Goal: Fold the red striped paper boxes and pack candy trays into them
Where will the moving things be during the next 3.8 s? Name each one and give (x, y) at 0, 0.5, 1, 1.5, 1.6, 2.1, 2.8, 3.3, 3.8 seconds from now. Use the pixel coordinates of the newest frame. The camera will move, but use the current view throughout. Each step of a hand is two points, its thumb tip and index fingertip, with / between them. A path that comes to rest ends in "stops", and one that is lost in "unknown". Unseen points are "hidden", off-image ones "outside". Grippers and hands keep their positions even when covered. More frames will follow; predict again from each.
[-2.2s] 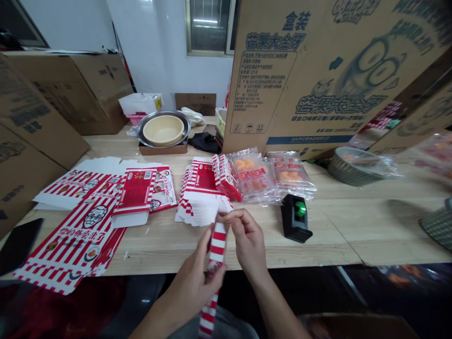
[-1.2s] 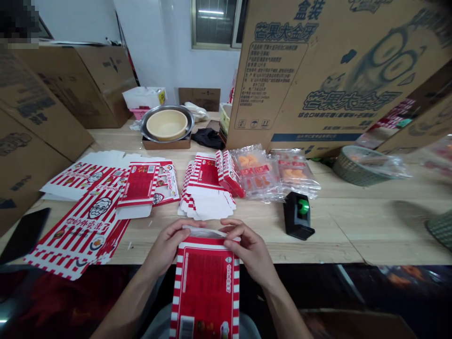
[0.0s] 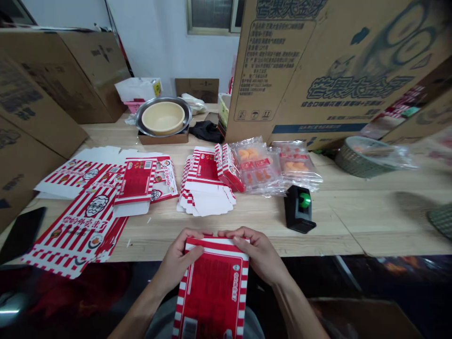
red striped paper box: (213, 290) (216, 292) (191, 269) (200, 267) (200, 268) (213, 289) (244, 234) (253, 228) (257, 237)
red striped paper box: (135, 182) (135, 182) (135, 182) (135, 182) (135, 182) (135, 182) (135, 182) (129, 180) (186, 252)
left hand: (201, 244)/(199, 241) (206, 240)/(204, 240) (179, 219)/(172, 218) (191, 211)/(184, 212) (194, 211)/(189, 213) (229, 230)/(227, 233) (184, 203)/(183, 187) (116, 194)/(117, 186) (163, 213)/(167, 203)
right hand: (233, 237)/(228, 237) (237, 257)/(229, 245) (310, 214)/(308, 219) (303, 224)/(301, 231) (302, 225)/(299, 233) (234, 248)/(222, 203) (255, 251)/(252, 235) (268, 223)/(259, 213) (259, 175)/(272, 169)

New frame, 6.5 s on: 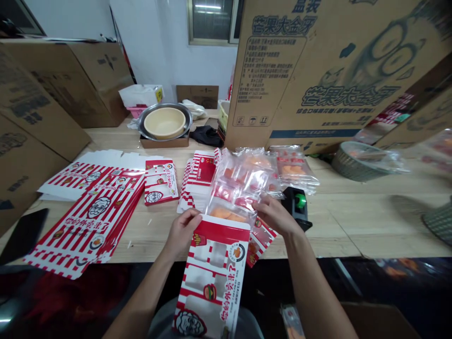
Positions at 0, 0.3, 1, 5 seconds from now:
red striped paper box: (214, 278) (215, 280) (209, 279) (210, 269)
clear wrapped candy tray: hidden (235, 192) (208, 281) hidden
left hand: (201, 214)/(199, 222) (208, 219)/(206, 225) (200, 218)/(194, 227) (192, 244)/(192, 246)

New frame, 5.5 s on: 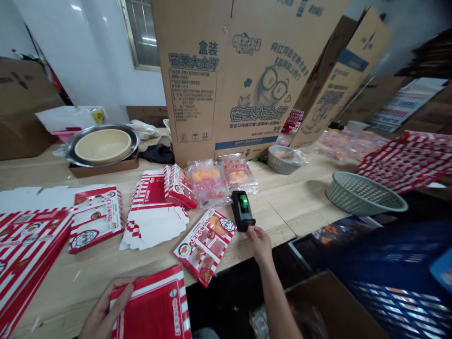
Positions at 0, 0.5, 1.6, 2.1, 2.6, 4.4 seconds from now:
red striped paper box: (152, 309) outside (199, 249) (201, 249) (198, 246) (198, 246)
red striped paper box: (96, 218) (96, 218) (96, 218) (69, 219) (129, 300) (132, 315)
left hand: (128, 283)/(130, 282) (143, 261)/(143, 268) (116, 205)/(115, 199) (50, 237)/(46, 234) (94, 275)/(88, 260) (71, 266)/(84, 257)
right hand: (249, 226)/(249, 229) (191, 259)/(180, 229) (216, 273)/(200, 263) (218, 255)/(210, 248) (151, 281)/(146, 247) unknown

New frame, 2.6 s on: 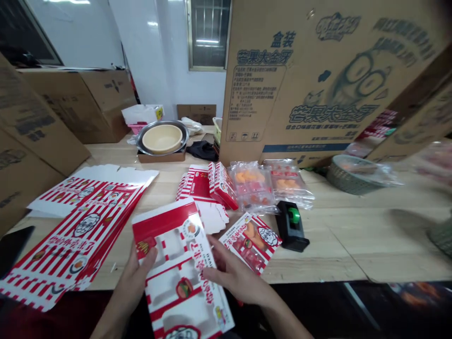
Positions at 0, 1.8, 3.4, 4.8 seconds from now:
red striped paper box: (184, 278) (186, 292) outside (165, 321)
clear wrapped candy tray: (252, 186) hidden (218, 226) hidden
left hand: (160, 246)/(152, 231) (147, 234)/(153, 229) (182, 283)/(187, 288) (173, 306)/(152, 267)

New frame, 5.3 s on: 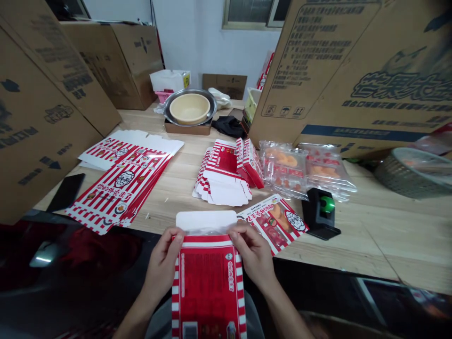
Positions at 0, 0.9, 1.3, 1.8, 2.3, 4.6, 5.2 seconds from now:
red striped paper box: (208, 287) (215, 294) (217, 299) (223, 298) (208, 277) (342, 275) (282, 225)
left hand: (184, 234)/(183, 243) (196, 230)/(195, 228) (195, 245)/(198, 248) (207, 250)/(208, 251) (189, 228)/(184, 227) (324, 224)/(320, 228) (251, 163)/(240, 160)
right hand: (232, 230)/(230, 238) (223, 234)/(226, 233) (235, 245)/(229, 242) (245, 244)/(236, 241) (317, 226)/(308, 220) (357, 247)/(306, 230) (282, 247)/(294, 231)

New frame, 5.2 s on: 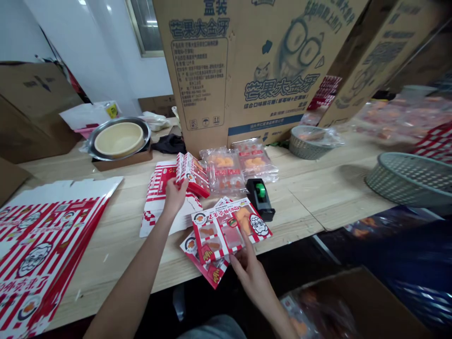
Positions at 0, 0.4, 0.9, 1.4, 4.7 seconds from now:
red striped paper box: (230, 229) (226, 229) (224, 228) (218, 261) hidden
red striped paper box: (193, 175) (194, 170) (205, 182) (226, 237) (111, 190)
flat red striped box blank: (162, 184) (162, 184) (162, 184) (162, 184) (173, 194)
left hand: (187, 180)/(179, 179) (196, 168)/(184, 166) (177, 188)/(183, 183) (221, 220)/(223, 228) (178, 224)/(184, 224)
right hand: (233, 252)/(242, 229) (241, 254)/(229, 241) (264, 230)/(262, 201) (253, 240)/(244, 232) unknown

